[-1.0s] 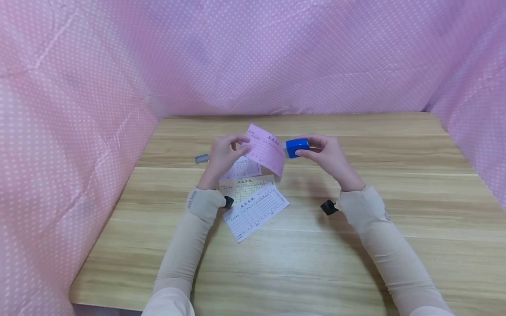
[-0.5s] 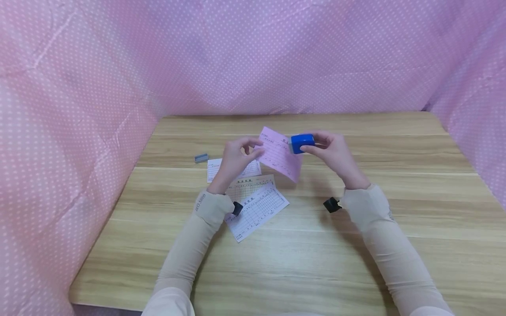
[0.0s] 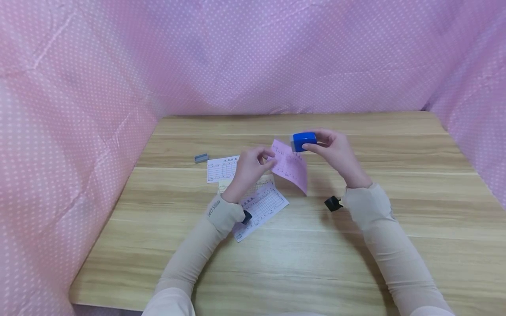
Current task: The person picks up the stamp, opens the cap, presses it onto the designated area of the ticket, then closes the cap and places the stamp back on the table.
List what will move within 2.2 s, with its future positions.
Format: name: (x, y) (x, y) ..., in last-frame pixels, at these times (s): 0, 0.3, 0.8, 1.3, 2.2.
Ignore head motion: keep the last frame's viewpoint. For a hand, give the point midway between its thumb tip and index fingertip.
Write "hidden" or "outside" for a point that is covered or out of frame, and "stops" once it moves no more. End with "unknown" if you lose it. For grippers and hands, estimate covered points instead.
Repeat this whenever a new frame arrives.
blue stamp: (304, 141) (305, 141) (305, 142) (304, 146) (308, 156)
pink ticket: (289, 165) (296, 177) (297, 191) (291, 199) (287, 204)
left hand: (274, 159) (276, 166) (275, 179) (267, 191) (261, 203)
right hand: (303, 138) (305, 137) (305, 138) (304, 144) (308, 154)

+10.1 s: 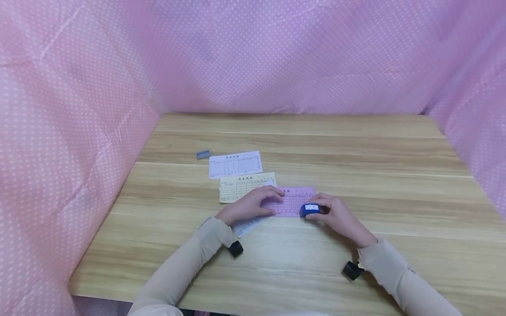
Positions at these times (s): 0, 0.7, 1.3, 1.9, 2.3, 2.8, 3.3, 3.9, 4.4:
blue stamp: (310, 210) (310, 209) (310, 210) (323, 196) stops
right hand: (306, 213) (306, 213) (306, 213) (321, 192) stops

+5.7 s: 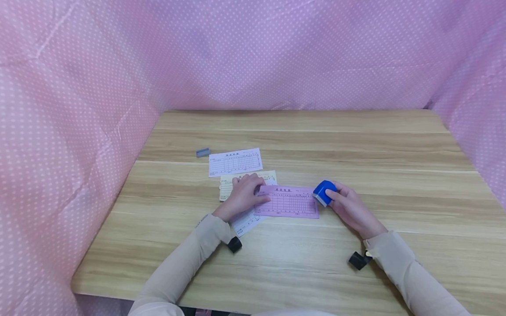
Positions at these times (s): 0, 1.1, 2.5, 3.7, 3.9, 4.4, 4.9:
pink ticket: (286, 201) (289, 199) (301, 159) (326, 158) (328, 159) (332, 162) (334, 166)
left hand: (267, 197) (268, 191) (277, 150) (304, 152) (305, 154) (307, 159) (310, 161)

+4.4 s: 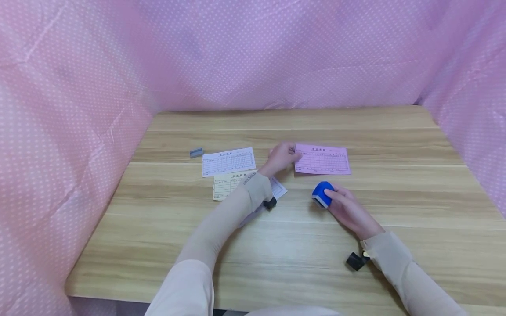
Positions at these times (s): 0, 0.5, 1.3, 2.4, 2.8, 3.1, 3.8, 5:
left hand: (299, 157) (301, 159) (296, 160) (277, 163) (266, 167) (259, 172) (249, 180) (228, 202)

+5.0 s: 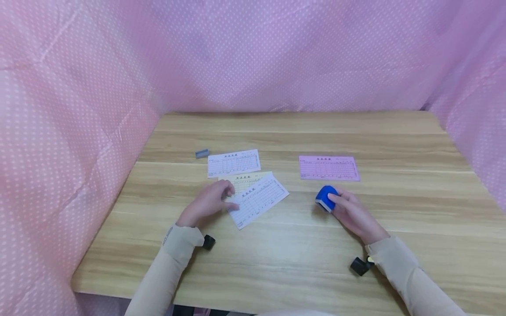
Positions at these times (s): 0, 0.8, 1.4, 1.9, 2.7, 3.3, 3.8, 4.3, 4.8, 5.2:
white ticket: (256, 200) (255, 203) (254, 202) (256, 200) (264, 200) (283, 210) (286, 215) (287, 218) (287, 217) (287, 210)
left hand: (234, 203) (232, 207) (232, 208) (235, 205) (239, 196) (259, 205) (265, 208) (270, 207) (274, 220) (271, 215)

